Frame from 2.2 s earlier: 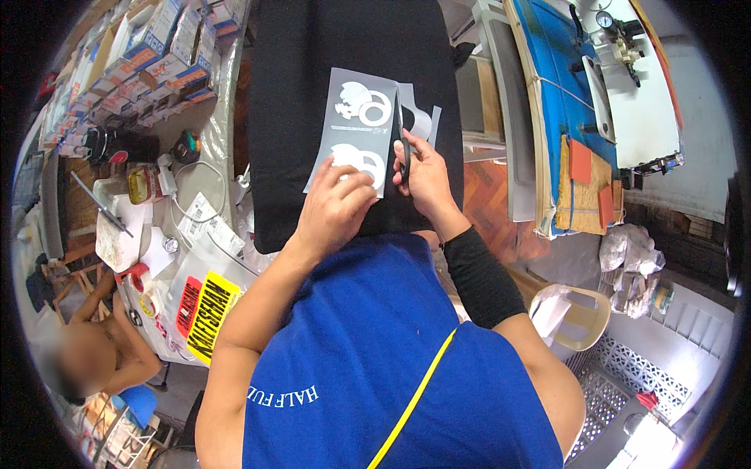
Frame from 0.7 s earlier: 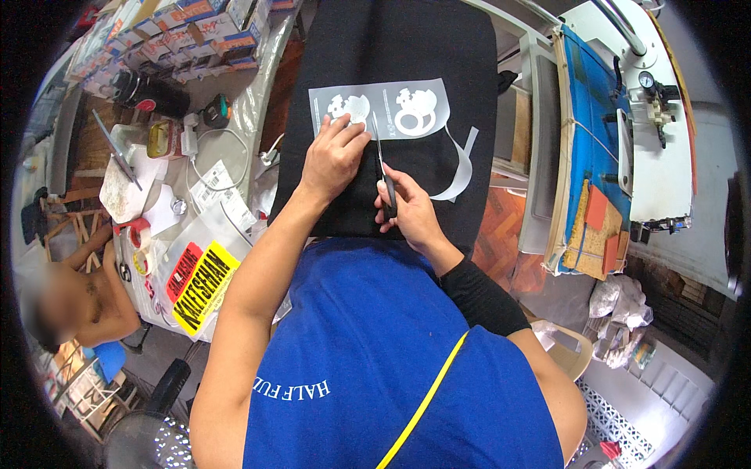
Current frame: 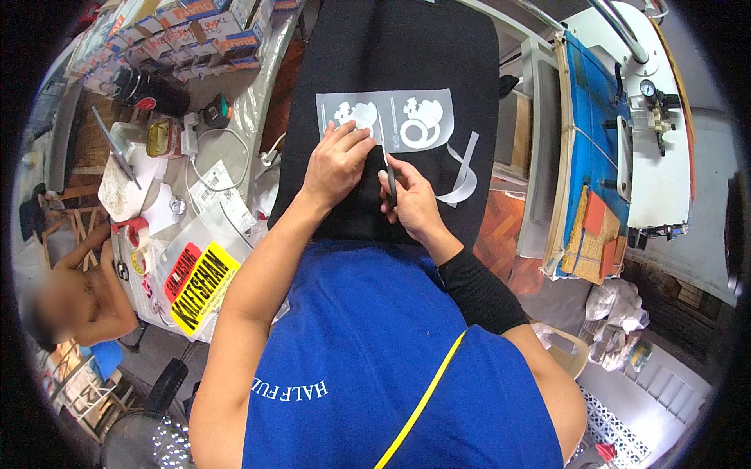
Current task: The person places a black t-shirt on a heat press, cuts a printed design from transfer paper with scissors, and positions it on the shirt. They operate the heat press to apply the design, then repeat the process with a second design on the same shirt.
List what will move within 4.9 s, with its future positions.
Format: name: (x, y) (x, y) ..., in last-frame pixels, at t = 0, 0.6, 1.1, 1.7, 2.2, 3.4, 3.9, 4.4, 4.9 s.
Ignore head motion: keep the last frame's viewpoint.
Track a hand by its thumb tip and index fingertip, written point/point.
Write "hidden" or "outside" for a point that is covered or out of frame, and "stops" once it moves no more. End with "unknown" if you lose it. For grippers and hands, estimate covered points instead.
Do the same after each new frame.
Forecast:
black-handled scissors: (390, 176) (399, 171) (455, 157) (523, 207) (455, 156) (458, 245) (463, 189) (473, 243) (489, 260)
transfer film with orange logo: (351, 120) (348, 129) (346, 133) (346, 133) (346, 133) (346, 133) (346, 133) (348, 132) (376, 139)
second transfer film with white logo: (419, 120) (423, 125) (427, 130) (425, 135) (425, 135) hidden hidden hidden hidden
curled film offcut strip: (466, 185) (466, 185) (439, 220) (493, 231) (306, 246) hidden hidden hidden hidden
straight film offcut strip: (467, 161) (467, 161) (467, 161) (470, 176) (320, 277) hidden hidden hidden hidden
left hand: (363, 149)/(371, 138) (377, 169)/(377, 147) (418, 168)/(426, 147) (458, 206)/(462, 195) (309, 256)/(306, 253) (287, 231)/(281, 216) (276, 244)/(275, 244) (336, 141)/(316, 131) (377, 166)/(382, 159)
right hand: (379, 175)/(380, 159) (392, 182)/(396, 159) (469, 179)/(478, 158) (506, 202)/(522, 195) (439, 177)/(462, 143) (456, 257)/(462, 248) (457, 189)/(453, 190) (465, 250)/(472, 246) (472, 264)/(491, 255)

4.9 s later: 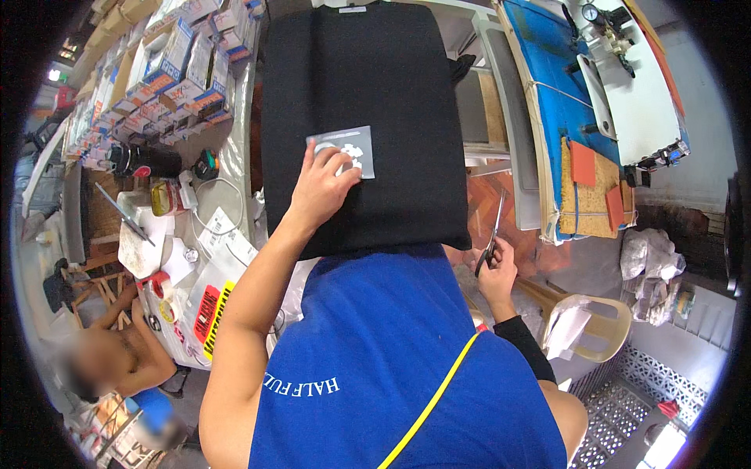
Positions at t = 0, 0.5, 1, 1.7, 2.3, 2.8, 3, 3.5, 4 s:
black-handled scissors: (490, 243) (395, 214) (394, 211) (393, 206) (400, 196) (668, 100) (690, 79) (678, 97) hidden
transfer film with orange logo: (341, 155) (361, 145) (361, 150) (362, 156) (364, 158) (377, 90) (379, 87) (396, 50) (397, 51)
left hand: (351, 178)/(354, 171) (371, 173)/(376, 165) (371, 177)/(377, 169) (371, 179)/(379, 171) (368, 169)/(370, 162) (359, 83)/(356, 77) (365, 111)/(364, 94) (379, 61)/(381, 48) (378, 26)/(386, 20)
right hand: (474, 250)/(492, 236) (384, 216)/(385, 215) (382, 213)/(385, 211) (380, 203)/(386, 203) (386, 200)/(395, 192) (670, 109)/(671, 89) (693, 89)/(693, 80) (683, 90)/(680, 77) (464, 53)/(464, 41)

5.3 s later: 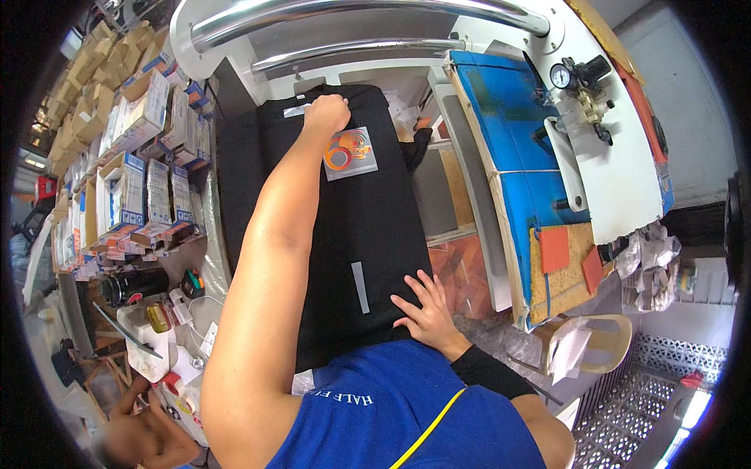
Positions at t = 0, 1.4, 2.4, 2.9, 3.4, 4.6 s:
left hand: (345, 102)/(338, 107) (337, 203)/(340, 186) stops
right hand: (395, 325)/(393, 299) (366, 197)/(378, 168) (368, 196)/(376, 172) (368, 197)/(376, 173) (419, 156)/(396, 160) (375, 198)/(377, 171)

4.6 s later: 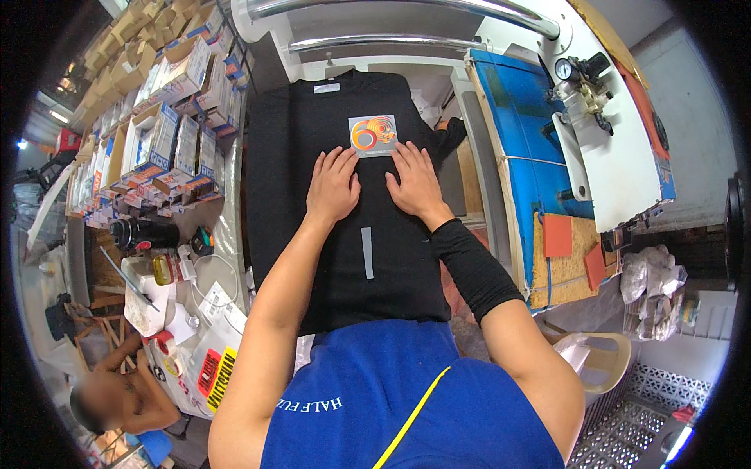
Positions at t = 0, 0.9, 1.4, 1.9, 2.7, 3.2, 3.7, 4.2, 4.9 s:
short film offcut strip: (367, 253) (367, 253) (367, 253) (367, 253) (367, 253) (361, 278) hidden hidden hidden
blue and white heat press head: (571, 161) (571, 161) (571, 161) (569, 153) (566, 149) (556, 148) (503, 154) (410, 139) (397, 134)
left hand: (354, 175)/(355, 156) (354, 161)/(356, 150) (354, 165)/(351, 154) (352, 165)/(351, 154) (351, 163)/(349, 151) (363, 287)/(362, 279) (307, 339)/(306, 340) (292, 331)/(278, 336) (339, 373)/(340, 375)
right hand: (390, 175)/(395, 150) (395, 162)/(401, 147) (599, 218)/(600, 216) (610, 221)/(611, 224) (602, 222)/(609, 218) (585, 230)/(601, 224) (522, 252)/(542, 238) (405, 267)/(512, 241) (388, 272)/(405, 255)

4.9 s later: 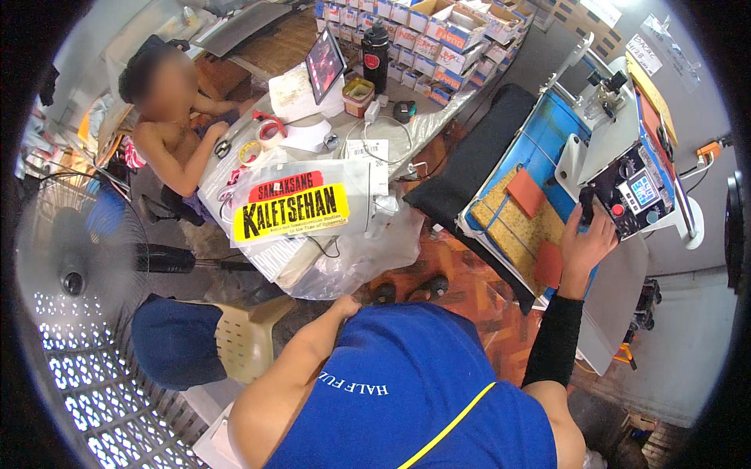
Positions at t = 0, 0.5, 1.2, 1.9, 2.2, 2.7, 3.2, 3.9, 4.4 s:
left hand: (362, 305)/(357, 308) (348, 305)/(342, 309) (361, 258)/(362, 272) outside (149, 459)/outside outside outside (541, 272)/(562, 270) (602, 41)/(552, 191)

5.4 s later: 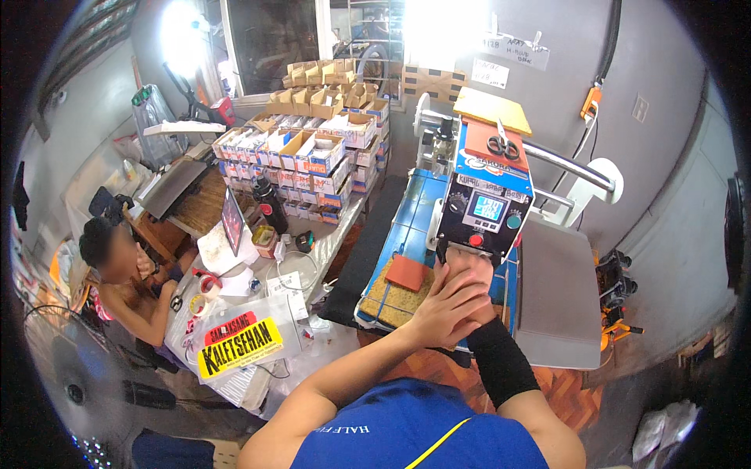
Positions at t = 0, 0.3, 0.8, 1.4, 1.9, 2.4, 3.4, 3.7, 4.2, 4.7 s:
transfer film with orange logo: hidden hidden hidden hidden hidden (437, 217) (437, 217) (428, 213) (459, 269) hidden
blue and white heat press head: (467, 213) (467, 213) (467, 213) (467, 213) (472, 217) (518, 225) (564, 228) stops
black t-shirt: (364, 258) (364, 258) (364, 258) (364, 258) (364, 258) (364, 258) (377, 239) (359, 213) (388, 264) (482, 375)
left hand: (477, 325)/(487, 298) (479, 326)/(486, 299) (469, 330)/(485, 305) (461, 333)/(479, 314) (443, 331)/(456, 320) (334, 296)/(338, 296) (335, 260)/(344, 262) (347, 239)/(372, 250) (401, 262)/(412, 263) (458, 348)/(484, 341)
right hand: (444, 263)/(453, 257) (443, 263)/(453, 259) (442, 260)/(457, 261) (446, 264)/(457, 264) (446, 257)/(463, 270) (522, 275)/(534, 281) (376, 281)/(377, 262) (382, 242)/(371, 228) (461, 225)/(429, 238) (518, 409)/(497, 383)

